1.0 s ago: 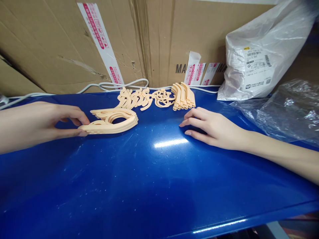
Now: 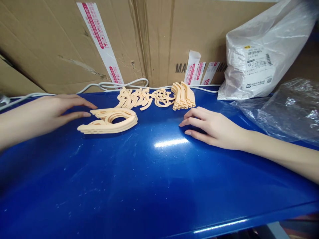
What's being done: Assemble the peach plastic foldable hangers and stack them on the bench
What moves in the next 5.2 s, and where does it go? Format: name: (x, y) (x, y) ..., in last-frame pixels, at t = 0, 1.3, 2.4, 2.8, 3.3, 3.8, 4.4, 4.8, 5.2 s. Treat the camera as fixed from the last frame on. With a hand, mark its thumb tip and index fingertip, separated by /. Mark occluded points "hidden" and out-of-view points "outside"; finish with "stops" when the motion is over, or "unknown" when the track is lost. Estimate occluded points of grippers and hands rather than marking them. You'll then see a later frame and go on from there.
right hand: (188, 133)/(181, 128) (188, 133)/(182, 128) (188, 133)/(182, 128) (188, 132)/(182, 128) (188, 133)/(182, 128) (188, 133)/(182, 128) (188, 132)/(181, 128) (191, 117)/(186, 112) (193, 109)/(189, 101)

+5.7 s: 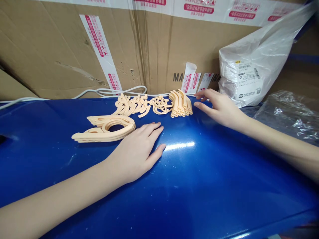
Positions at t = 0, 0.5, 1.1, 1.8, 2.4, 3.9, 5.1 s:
curved peach hanger arm: hidden hidden (188, 104) (184, 118) (182, 152) (182, 157) (183, 160)
curved peach hanger arm: hidden hidden (186, 103) (181, 115) (179, 147) (179, 152) (179, 153)
peach plastic hanger hook: hidden hidden hidden hidden hidden (156, 108) (157, 126)
left hand: (165, 145)/(164, 128) (165, 144)/(164, 127) (164, 144)/(163, 127) (167, 143)/(160, 113) (164, 153)/(161, 153) (166, 159)/(165, 156) (167, 158)/(159, 159)
right hand: (195, 104)/(193, 98) (178, 95)/(186, 96) (179, 97)/(184, 97) (185, 122)/(185, 121) (178, 156)/(174, 150) (160, 113)/(164, 113) (162, 129)/(163, 129)

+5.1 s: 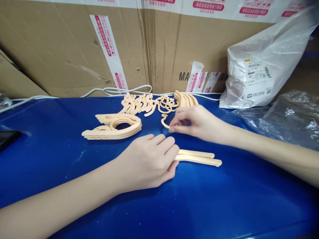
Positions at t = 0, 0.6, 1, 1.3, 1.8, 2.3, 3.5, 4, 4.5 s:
peach plastic hanger hook: (166, 125) (161, 131) stops
peach hinged hanger centre piece: hidden hidden hidden hidden (126, 101) (126, 101) (124, 103) (122, 91) (175, 109)
left hand: (176, 158)/(168, 158) (177, 160)/(169, 161) (175, 160)/(170, 161) (177, 164)/(169, 163) (136, 84)/(122, 91) (131, 90)/(124, 101) (136, 95)/(127, 100) (129, 87)/(124, 85) (180, 104)/(173, 108)
right hand: (170, 129)/(171, 129) (169, 142)/(170, 142) (168, 141)/(167, 142) (189, 129)/(187, 131) (196, 134)/(192, 135) (196, 134)/(191, 134) (196, 135)/(191, 133) (197, 135)/(191, 133) (203, 125)/(195, 123)

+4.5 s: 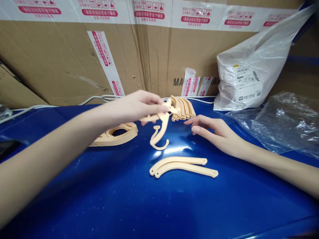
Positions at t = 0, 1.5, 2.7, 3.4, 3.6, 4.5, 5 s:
peach hinged hanger centre piece: (162, 117) (185, 136) (187, 135) (188, 134) (189, 135) (188, 136) (185, 136)
left hand: (170, 111)/(164, 115) (190, 135)/(188, 138) (183, 138)/(185, 142) (160, 140)/(164, 142) (151, 150)/(156, 149) (147, 151)/(150, 151) (145, 151)/(148, 149)
right hand: (192, 130)/(186, 127) (194, 136)/(193, 133) (190, 133)/(188, 133) (193, 132)/(192, 131) (194, 132)/(192, 130) (195, 132)/(191, 132) (195, 132)/(189, 131)

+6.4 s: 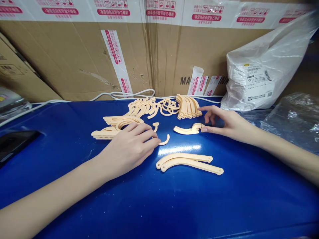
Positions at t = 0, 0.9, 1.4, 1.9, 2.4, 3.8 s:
curved peach hanger arm: (192, 163) (192, 163) (192, 163) (192, 163) (192, 163) (206, 183)
peach plastic hanger hook: (159, 137) (162, 139) (173, 150) (182, 176) (204, 125) (192, 129)
left hand: (157, 144)/(159, 142) (160, 143)/(158, 143) (167, 166)/(168, 161) (166, 182)/(177, 190) (168, 156)/(172, 152) (175, 162)/(170, 159)
right hand: (202, 130)/(197, 112) (204, 128)/(199, 128) (199, 151)/(187, 135) (194, 163)/(191, 162) (203, 130)/(203, 133) (189, 140)/(194, 147)

